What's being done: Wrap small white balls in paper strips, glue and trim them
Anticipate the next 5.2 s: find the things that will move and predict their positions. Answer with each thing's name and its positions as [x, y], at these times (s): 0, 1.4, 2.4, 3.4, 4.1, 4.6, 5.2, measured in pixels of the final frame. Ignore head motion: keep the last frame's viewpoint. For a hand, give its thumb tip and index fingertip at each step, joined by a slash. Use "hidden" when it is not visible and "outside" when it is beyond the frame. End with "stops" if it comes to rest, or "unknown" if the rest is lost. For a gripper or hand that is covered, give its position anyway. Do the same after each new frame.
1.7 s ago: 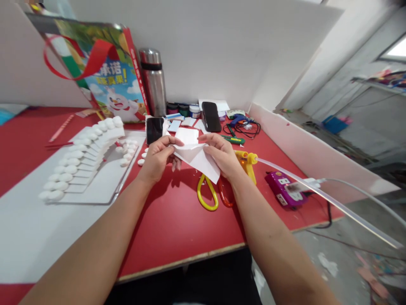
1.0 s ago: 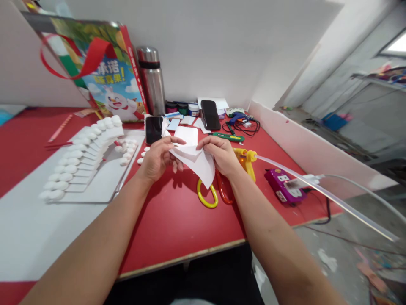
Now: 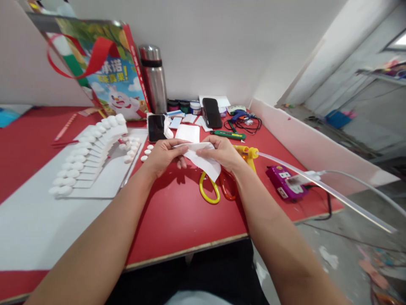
white tissue paper piece: [201, 158] [204, 170] [208, 169] [209, 164] stops
left hand: [192, 149]/[192, 147] [185, 153]/[191, 150] [194, 148]/[189, 149] [197, 153]/[194, 151] [194, 153]/[193, 153] [191, 149]/[192, 148] [196, 154]/[189, 162]
right hand: [196, 153]/[202, 148] [190, 159]/[189, 160] [189, 156]/[193, 157] [193, 152]/[199, 156] [196, 153]/[202, 156] [196, 153]/[200, 154] [193, 156]/[199, 159]

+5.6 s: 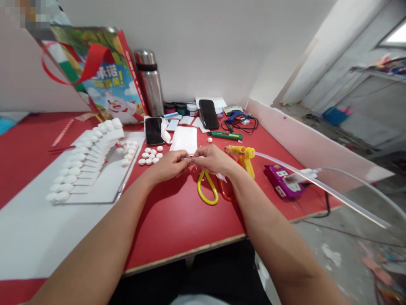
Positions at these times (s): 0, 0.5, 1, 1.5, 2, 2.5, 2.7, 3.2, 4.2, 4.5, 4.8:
white tissue paper piece: [207, 167] [208, 166] [194, 157] [208, 166] [209, 166] [205, 164] [204, 164] [205, 171] [210, 173] [211, 171] [210, 168]
left hand: [193, 161]/[188, 167] [191, 152]/[192, 161] [189, 156]/[188, 163] [194, 157]/[191, 163] [193, 152]/[195, 156] [189, 149]/[190, 153] [188, 149]/[189, 153] [188, 149]/[189, 156] [191, 151]/[192, 157] [194, 154]/[198, 151] [194, 154]/[200, 149]
right hand: [190, 160]/[197, 164] [194, 155]/[198, 158] [195, 158]/[192, 162] [195, 157]/[199, 158] [194, 151]/[198, 154] [194, 143]/[189, 151] [191, 145]/[190, 150] [189, 150]/[193, 152] [193, 154]/[195, 155] [196, 152]/[198, 152] [193, 149]/[197, 150]

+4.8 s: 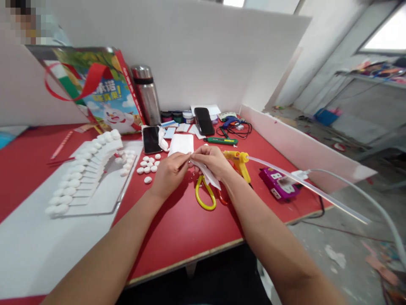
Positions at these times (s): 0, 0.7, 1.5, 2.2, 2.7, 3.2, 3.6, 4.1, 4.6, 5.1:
white tissue paper piece: [207, 174] [206, 174] [202, 171] [199, 167] [198, 167] [199, 169] [200, 175] [199, 173] [200, 177] [203, 176]
left hand: [191, 160]/[196, 156] [191, 158]/[192, 158] [189, 157]/[188, 157] [189, 158]/[186, 157] [189, 159]/[187, 158] [187, 157]/[185, 157] [184, 157]/[185, 157] [185, 156]/[185, 156] [185, 157]/[188, 160] [189, 156]/[191, 154]

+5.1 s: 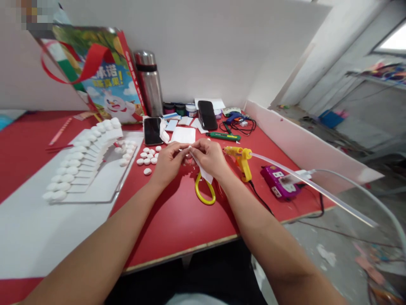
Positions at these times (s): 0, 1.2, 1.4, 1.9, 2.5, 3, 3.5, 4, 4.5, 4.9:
white tissue paper piece: [204, 171] [200, 168] [199, 162] [198, 169] [201, 166] [201, 160] [199, 161] [196, 165] [205, 159] [204, 159]
left hand: [190, 149]/[193, 148] [188, 149]/[192, 152] [185, 147]/[190, 148] [185, 149]/[189, 153] [189, 148]/[194, 148] [186, 147]/[192, 147] [185, 146]/[189, 145] [184, 147]/[190, 142] [181, 145]/[185, 142] [185, 143]/[188, 143]
right hand: [189, 148]/[190, 151] [188, 145]/[191, 150] [188, 141]/[188, 149] [185, 149]/[189, 153] [188, 147]/[190, 151] [191, 137]/[189, 150] [184, 146]/[188, 148] [183, 145]/[189, 149] [192, 142]/[196, 143] [193, 142]/[198, 142]

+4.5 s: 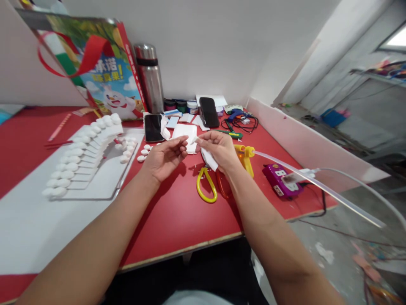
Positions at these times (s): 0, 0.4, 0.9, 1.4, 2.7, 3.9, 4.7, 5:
white tissue paper piece: [207, 157] [206, 156] [206, 156] [203, 161] [202, 159] [200, 153] [188, 141] [190, 140]
left hand: [182, 141]/[187, 139] [187, 140]/[189, 140] [186, 142]/[188, 142] [194, 146]/[195, 144] [194, 144]/[197, 146] [187, 141]/[191, 142] [187, 140]/[192, 141] [189, 143]/[196, 134]
right hand: [194, 139]/[198, 140] [195, 139]/[200, 139] [194, 139]/[198, 140] [189, 144]/[192, 145] [189, 144]/[194, 145] [194, 138]/[188, 146] stops

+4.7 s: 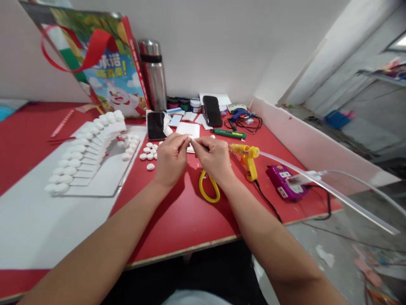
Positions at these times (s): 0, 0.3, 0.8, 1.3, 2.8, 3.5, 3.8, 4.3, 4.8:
white tissue paper piece: [192, 140] [194, 139] [194, 141] [194, 144] [199, 147] [199, 149] [197, 142] stops
left hand: [190, 139]/[195, 140] [193, 142]/[200, 133] [197, 143]/[198, 142] [190, 140]/[193, 140] [190, 140]/[196, 140] [191, 140]/[197, 139] [191, 140]/[195, 138] [193, 141]/[198, 134] [196, 145]/[199, 142]
right hand: [191, 141]/[191, 149] [195, 138]/[192, 146] [193, 142]/[190, 148] [190, 141]/[194, 144] [197, 132]/[194, 142] [193, 140]/[191, 142] [191, 139]/[196, 146] [194, 139]/[196, 146] [191, 144]/[194, 150]

